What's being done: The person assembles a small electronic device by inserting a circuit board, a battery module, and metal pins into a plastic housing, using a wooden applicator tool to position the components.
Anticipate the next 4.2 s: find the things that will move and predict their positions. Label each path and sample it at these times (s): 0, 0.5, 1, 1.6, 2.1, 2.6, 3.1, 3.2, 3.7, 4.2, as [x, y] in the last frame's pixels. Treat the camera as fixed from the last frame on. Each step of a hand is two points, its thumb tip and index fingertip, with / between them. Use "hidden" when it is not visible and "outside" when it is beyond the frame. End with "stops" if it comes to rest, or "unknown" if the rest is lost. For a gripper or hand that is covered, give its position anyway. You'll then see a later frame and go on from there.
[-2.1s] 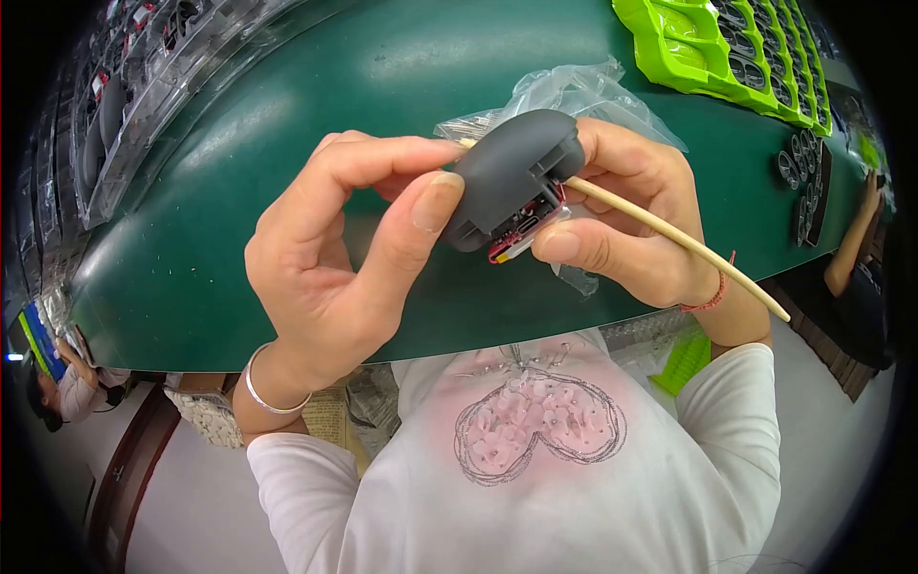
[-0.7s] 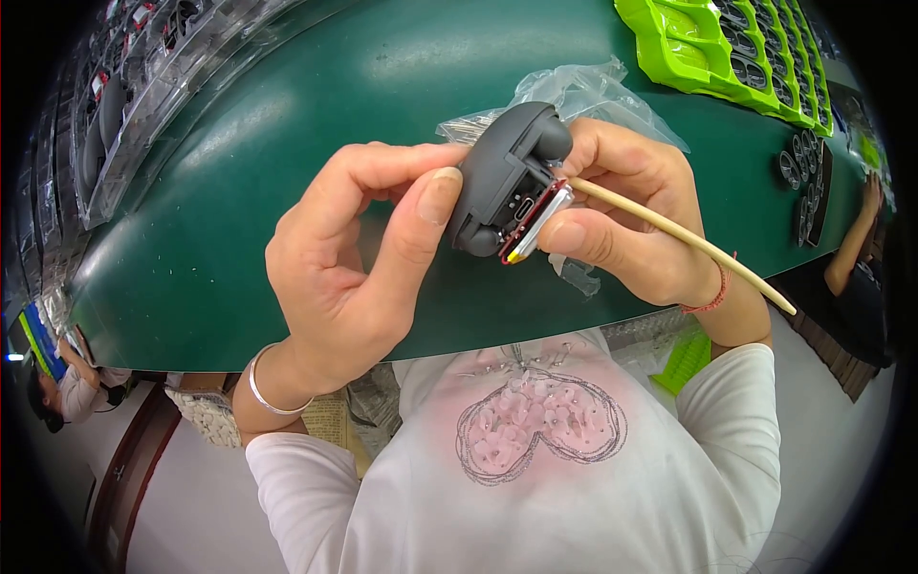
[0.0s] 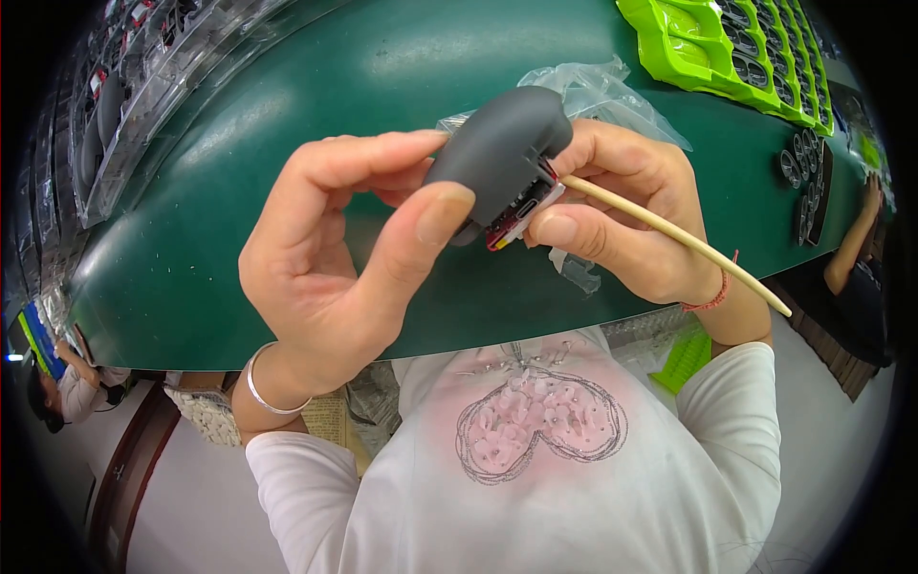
dark gray earbud case with lid: [501, 164] [509, 164] [105, 74] hidden hidden [129, 64] stops
wooden applicator stick: [657, 222] [658, 225] [646, 212] [652, 214] [657, 221] [670, 189] [673, 178] [678, 175] [661, 215] outside
gray housing with circuit board and battery: hidden hidden [161, 25] [161, 25] outside [532, 152] [547, 177] [547, 177] [548, 232] [437, 90]
left hand: [440, 207]/[419, 140] [485, 208]/[460, 123] [116, 73]/[89, 86] [181, 12]/[146, 46] [177, 28]/[157, 34] [492, 177]/[483, 137] [486, 187]/[473, 145] [487, 182]/[473, 145] [522, 296]/[521, 153] [430, 129]/[424, 58]
right hand: [538, 232]/[528, 182] [540, 229]/[547, 212] [553, 212]/[536, 204] [554, 209]/[542, 207] [559, 215]/[548, 214] [566, 178]/[556, 92] [591, 179]/[550, 112] [597, 181]/[553, 112] [578, 230]/[573, 186] outside

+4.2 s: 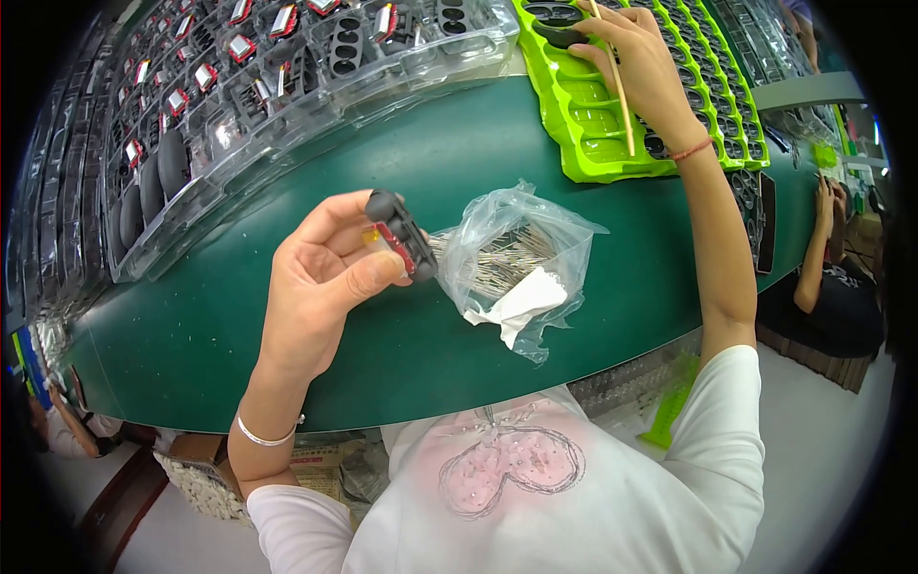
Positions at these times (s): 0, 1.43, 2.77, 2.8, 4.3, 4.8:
wooden applicator stick: [617, 75] [566, 248] [568, 276] [568, 276] [556, 300] [553, 280]
gray housing with circuit board and battery: [400, 237] [418, 257] [452, 283] [452, 283] [469, 326] [437, 307]
dark gray oval lid: [562, 36] [489, 249] [493, 275] [493, 275] [461, 298] [435, 277]
left hand: [398, 260]/[394, 205] [385, 246]/[433, 216] [431, 306]/[447, 247] [431, 306]/[446, 248] [475, 385]/[455, 274] [451, 344]/[422, 268]
right hand: [590, 47]/[594, 30] [500, 277]/[492, 203] [497, 278]/[477, 223] [497, 278]/[477, 223] [478, 309]/[470, 270] [486, 305]/[479, 255]

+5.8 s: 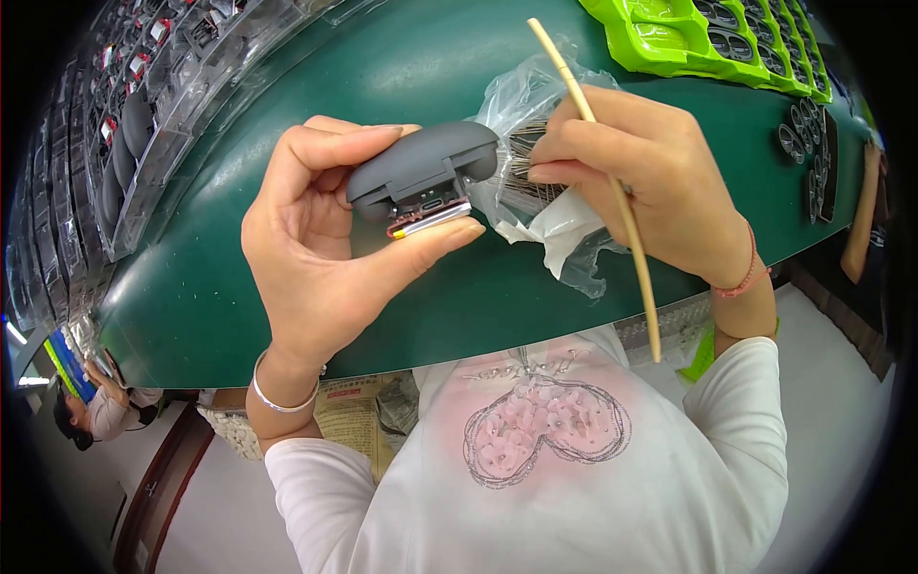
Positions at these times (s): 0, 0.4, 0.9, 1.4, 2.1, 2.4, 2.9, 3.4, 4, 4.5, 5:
wooden applicator stick: [614, 181] [661, 184] [639, 195] [669, 191] [657, 192] [686, 140] [648, 92] [627, 106] [636, 122] [614, 113] [605, 115]
gray housing with circuit board and battery: [425, 195] [440, 205] [463, 208] [472, 231] [457, 229] [426, 220] [424, 238] [432, 246] [435, 242] stops
dark gray oval lid: [420, 155] [436, 166] [459, 171] [470, 191] [450, 185] [416, 175] [414, 190] stops
thin metal pin: hidden [538, 178] [529, 237] [522, 199] [504, 186] [474, 171] [485, 176] [499, 184] [489, 192] [489, 177] [497, 179]
left hand: [453, 233]/[395, 137] [471, 255]/[412, 145] [497, 255]/[437, 152] [509, 292]/[443, 178] [499, 274]/[423, 171] [471, 275]/[378, 156] [477, 296]/[377, 171] [478, 306]/[384, 182] [473, 286]/[392, 183] [472, 283]/[377, 171] [469, 278]/[383, 172]
right hand: [562, 173]/[559, 153] [568, 192]/[572, 172] [538, 248]/[566, 213] [545, 220]/[566, 189] [536, 213]/[537, 161] [723, 201]/[570, 39] [699, 61]/[615, 68] [680, 80]/[605, 81] [671, 124]/[620, 114] [661, 105]/[601, 98] [646, 101]/[587, 97]

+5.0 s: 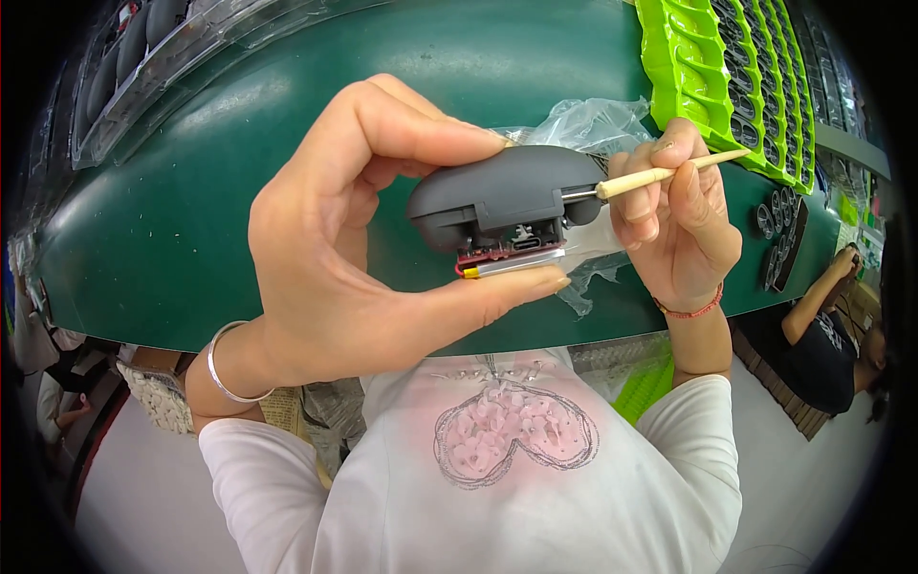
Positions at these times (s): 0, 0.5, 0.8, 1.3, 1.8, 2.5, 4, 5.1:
wooden applicator stick: [670, 171] [671, 174] [668, 192] [713, 193] [668, 262] [670, 258] [646, 223] [648, 227]
gray housing with circuit board and battery: [508, 230] [507, 233] [512, 241] [521, 236] [549, 216] [570, 272] [556, 228] [551, 229]
dark gray oval lid: [505, 179] [505, 184] [510, 195] [527, 191] [545, 177] [564, 226] [549, 190] [548, 185]
left hand: [514, 278]/[488, 149] [507, 282]/[485, 158] [504, 281]/[492, 168] [526, 295]/[517, 158] [520, 239]/[525, 160] [542, 286]/[534, 190] [507, 250]/[504, 151] [522, 225]/[518, 162]
right hand: [702, 171]/[665, 152] [698, 175]/[663, 158] [679, 199]/[652, 183] [706, 176]/[645, 152] [567, 226]/[564, 201] [596, 250]/[576, 186] [564, 244]/[570, 139] [560, 285]/[557, 149]

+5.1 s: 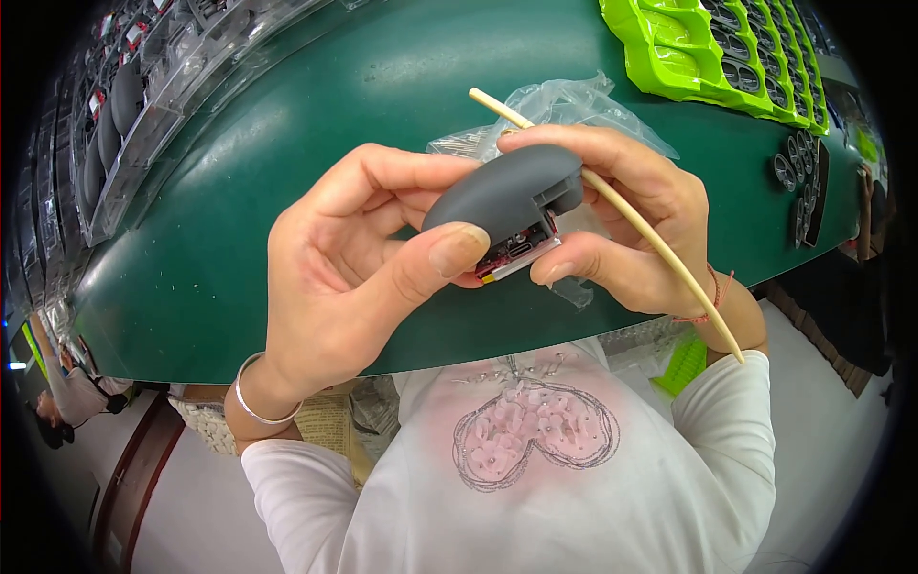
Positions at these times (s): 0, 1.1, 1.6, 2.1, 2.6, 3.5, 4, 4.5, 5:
left hand: [470, 241]/[466, 171] [460, 193]/[485, 193] [457, 193]/[483, 197] [457, 193]/[487, 205] [460, 187]/[489, 201] [477, 231]/[458, 163] [486, 261]/[465, 174] [486, 256]/[470, 172] [475, 224]/[465, 164]
right hand: [535, 290]/[513, 144] [551, 315]/[514, 150] [555, 314]/[511, 148] [567, 312]/[516, 153] [559, 309]/[513, 152] [529, 259]/[511, 132] [540, 241]/[517, 135] [539, 244]/[519, 132] [530, 272]/[518, 135]

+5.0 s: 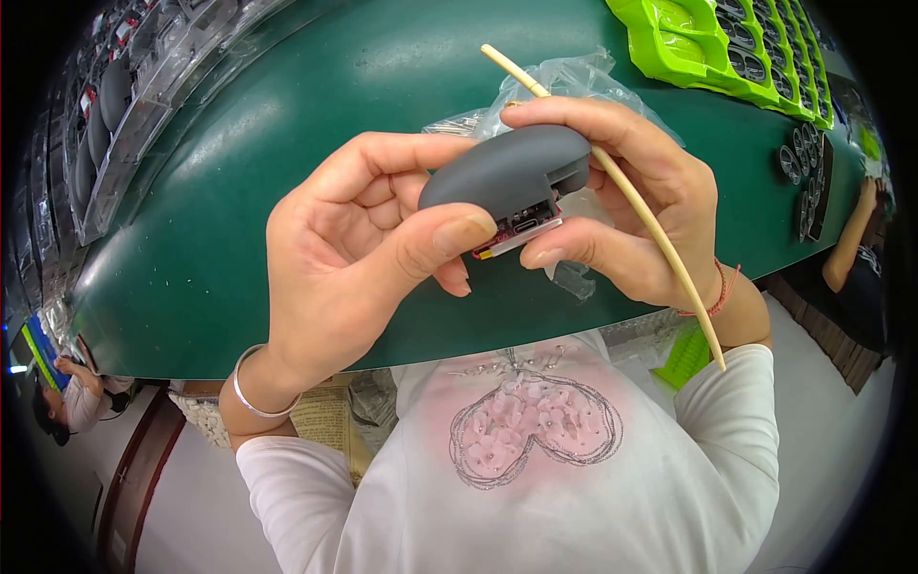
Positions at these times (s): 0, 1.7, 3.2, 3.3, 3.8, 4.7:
wooden applicator stick: [630, 191] [623, 190] [620, 179] [649, 158] [646, 195] [646, 212]
gray housing with circuit board and battery: [515, 214] [522, 216] [516, 211] [382, 92] [130, 63] hidden
dark gray oval lid: [503, 168] [509, 175] [500, 173] [365, 66] [120, 60] hidden
left hand: [473, 212]/[461, 148] [483, 241]/[460, 154] [451, 233]/[436, 150] [325, 165]/[281, 88] [133, 78]/[104, 84] [152, 21]/[141, 46]
right hand: [531, 262]/[518, 118] [538, 237]/[517, 119] [541, 219]/[519, 106] [565, 187]/[557, 83] [565, 193]/[543, 127] [566, 200]/[548, 158]

